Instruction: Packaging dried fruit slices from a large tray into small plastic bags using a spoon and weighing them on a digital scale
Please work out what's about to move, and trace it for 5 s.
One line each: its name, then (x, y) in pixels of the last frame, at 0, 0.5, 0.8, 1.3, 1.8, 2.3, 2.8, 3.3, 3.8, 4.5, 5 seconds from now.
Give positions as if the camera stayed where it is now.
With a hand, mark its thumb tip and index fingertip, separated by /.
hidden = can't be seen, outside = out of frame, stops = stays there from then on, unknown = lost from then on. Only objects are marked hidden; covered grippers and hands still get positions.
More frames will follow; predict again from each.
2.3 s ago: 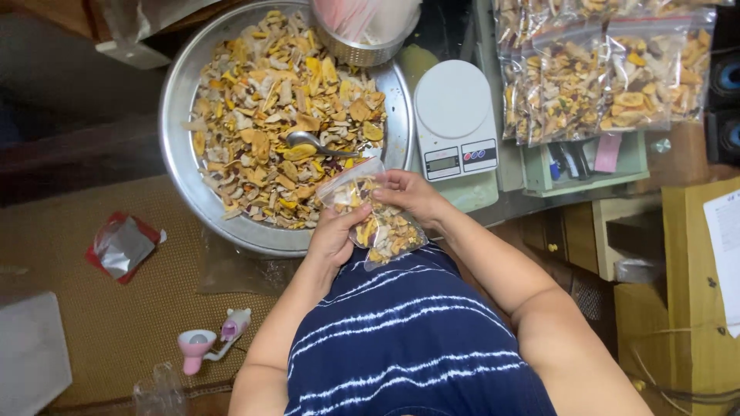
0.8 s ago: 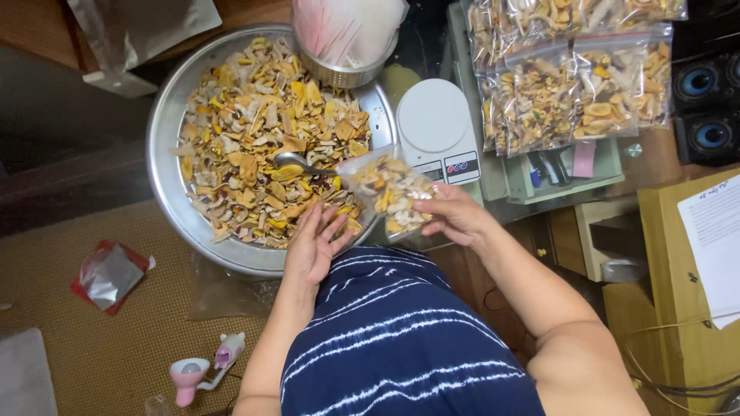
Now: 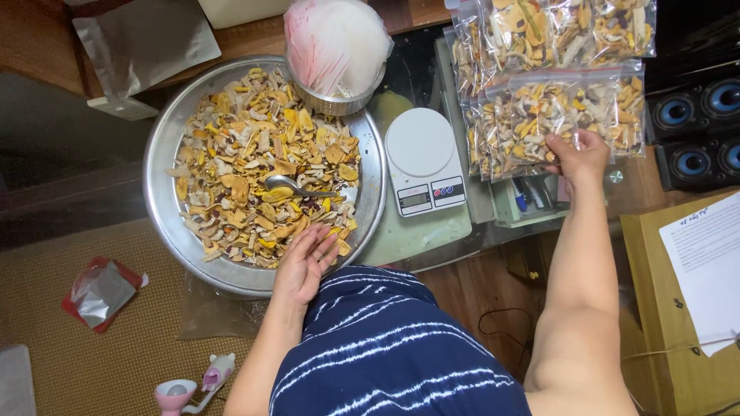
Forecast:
clear zip bag: hidden hidden hidden hidden (374, 31) (294, 192) (310, 303) (316, 271) (198, 305) (267, 277) (271, 288)
left hand: (311, 235)/(319, 226) (315, 236)/(320, 230) (312, 240)/(317, 233) (287, 260)/(293, 252) (295, 260)/(301, 253) (322, 275)/(267, 245) (284, 288)/(249, 244) (269, 292)/(287, 286) (205, 309)/(203, 318) (297, 297)/(282, 302) (270, 293)/(257, 274)
right hand: (552, 136)/(572, 133) (514, 127)/(541, 99) (476, 106)/(484, 94) (382, 54)/(396, 48) (402, 29)/(406, 30) (361, 179)/(365, 187) (340, 278)/(348, 285) (373, 217)/(371, 224) (280, 270)/(279, 254) (291, 273)/(287, 269) (280, 282)/(278, 265)

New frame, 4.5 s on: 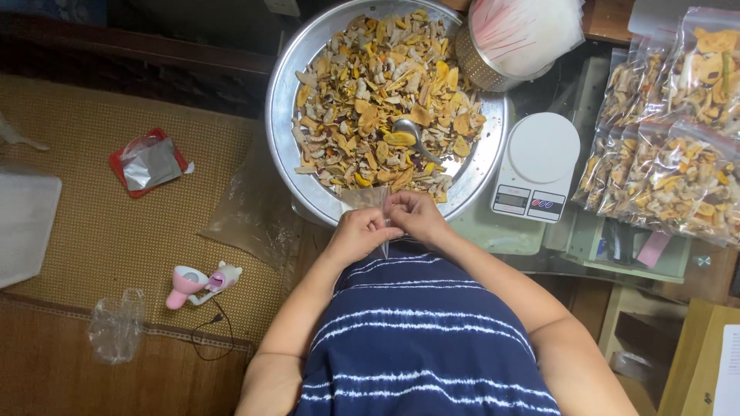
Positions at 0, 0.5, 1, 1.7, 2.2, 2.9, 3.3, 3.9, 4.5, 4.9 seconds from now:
clear zip bag: (372, 206) (377, 216) (375, 213) (356, 194) (361, 200) (371, 205) (371, 207) (374, 202) (387, 203) (389, 206)
metal spoon: (416, 139) (416, 139) (416, 139) (409, 151) (420, 133) (436, 222) (453, 190) (455, 177) (438, 184) (401, 189)
left hand: (399, 234)/(380, 233) (378, 220)/(378, 197) (352, 216)/(367, 207) (349, 206)/(359, 194) (358, 208)/(368, 195) (358, 207)/(368, 193) (357, 208)/(367, 194) (360, 205)/(367, 188) (377, 197)/(385, 168) (373, 197)/(380, 172)
right hand: (392, 211)/(388, 206) (383, 215)/(386, 198) (395, 224)/(387, 197) (432, 165)/(438, 159) (448, 130)/(450, 132) (459, 201)/(457, 198) (463, 187)/(462, 181) (473, 171)/(471, 166) (454, 173)/(450, 168) (420, 196)/(410, 189)

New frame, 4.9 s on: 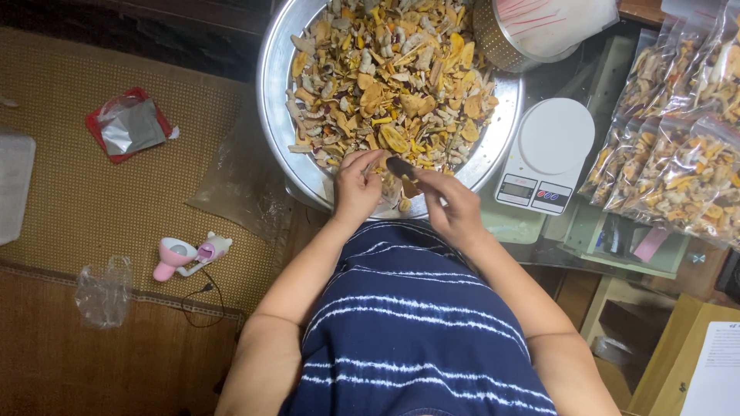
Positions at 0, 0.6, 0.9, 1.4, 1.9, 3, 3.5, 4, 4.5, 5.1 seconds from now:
metal spoon: (407, 172) (485, 151) (455, 155) (455, 157) (409, 169) (463, 146) (473, 149) (416, 178) (495, 135) (466, 148)
right hand: (426, 181)/(416, 173) (498, 155)/(496, 146) (476, 153)/(470, 146) (486, 152)/(477, 147) (424, 188)/(416, 176) (478, 147)/(473, 141) (491, 146)/(482, 142) (424, 183)/(417, 173) (509, 144)/(506, 134) (485, 144)/(479, 140)

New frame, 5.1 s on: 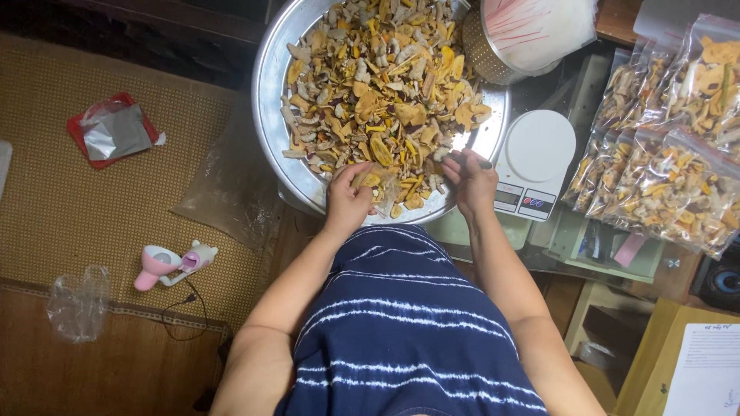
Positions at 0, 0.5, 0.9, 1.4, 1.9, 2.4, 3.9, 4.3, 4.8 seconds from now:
metal spoon: (456, 157) (458, 163) (392, 191) (486, 149) (449, 152) (459, 156) (450, 154) (460, 160) (394, 192)
right hand: (473, 153)/(467, 150) (476, 158)/(467, 154) (403, 200)/(397, 190) (496, 159)/(496, 149) (464, 150)/(457, 145) (478, 151)/(469, 147) (467, 150)/(462, 145) (481, 155)/(474, 150) (408, 198)/(402, 187)

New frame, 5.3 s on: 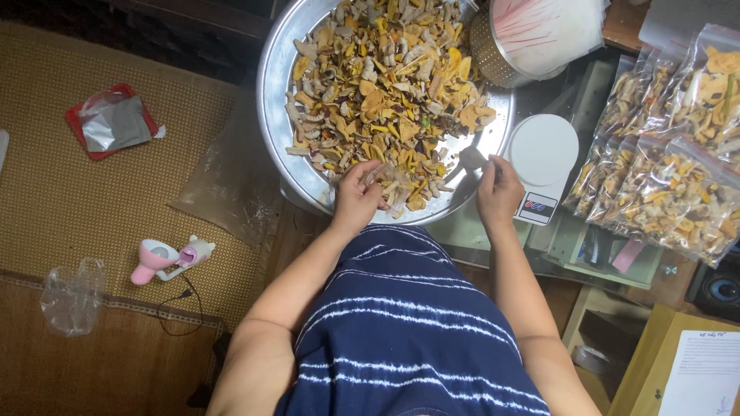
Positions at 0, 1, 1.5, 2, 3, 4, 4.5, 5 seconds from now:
clear zip bag: (391, 188) (391, 188) (390, 188) (391, 189) (392, 191) (371, 192) (421, 198) (567, 155)
metal spoon: (478, 161) (455, 153) (445, 162) (452, 160) (410, 191) (449, 174) (457, 175) (457, 175)
left hand: (375, 188)/(379, 164) (376, 187)/(379, 158) (374, 186)/(377, 160) (373, 188)/(376, 162) (377, 188)/(377, 159) (348, 181)/(352, 151) (433, 208)/(446, 174) (402, 188)/(405, 168)
right hand: (491, 164)/(490, 157) (482, 150)/(474, 147) (471, 172)/(464, 161) (467, 157)/(464, 150) (424, 192)/(416, 179) (463, 186)/(465, 180) (447, 210)/(443, 188) (593, 182)/(594, 177)

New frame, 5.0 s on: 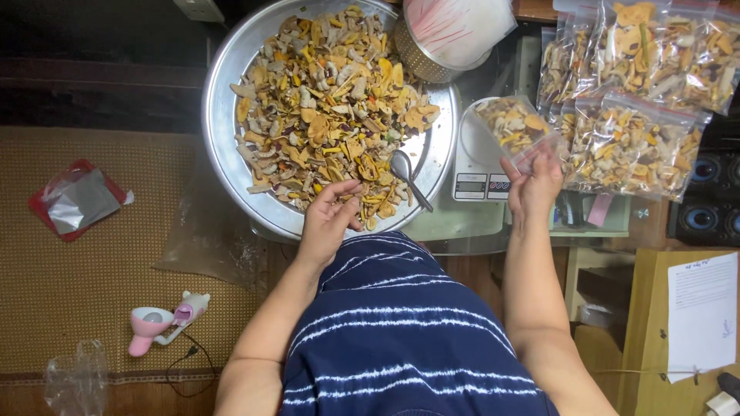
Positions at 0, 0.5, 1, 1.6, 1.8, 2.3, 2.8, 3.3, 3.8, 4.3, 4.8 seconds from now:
clear zip bag: (515, 129) (498, 147) (496, 147) (476, 169) (410, 209) (373, 196) (371, 197) (375, 186) (385, 208) (390, 223) (397, 232)
left hand: (357, 199)/(357, 180) (363, 201)/(363, 185) (364, 201)/(365, 187) (385, 218)/(368, 183) (406, 252)/(382, 163) (383, 191)/(373, 189) (389, 200)/(370, 190) (393, 208)/(372, 183) (400, 226)/(384, 187) (381, 222)/(380, 206) (380, 230)/(382, 218)
right hand: (544, 150)/(545, 144) (504, 191)/(513, 188) (509, 194)/(518, 190) (507, 174)/(500, 184) (466, 196)/(463, 206) (429, 167)/(421, 168) (429, 169)/(422, 167) (429, 173)/(421, 170) (413, 188)/(414, 175) (424, 200)/(421, 197) (427, 214)/(423, 212)

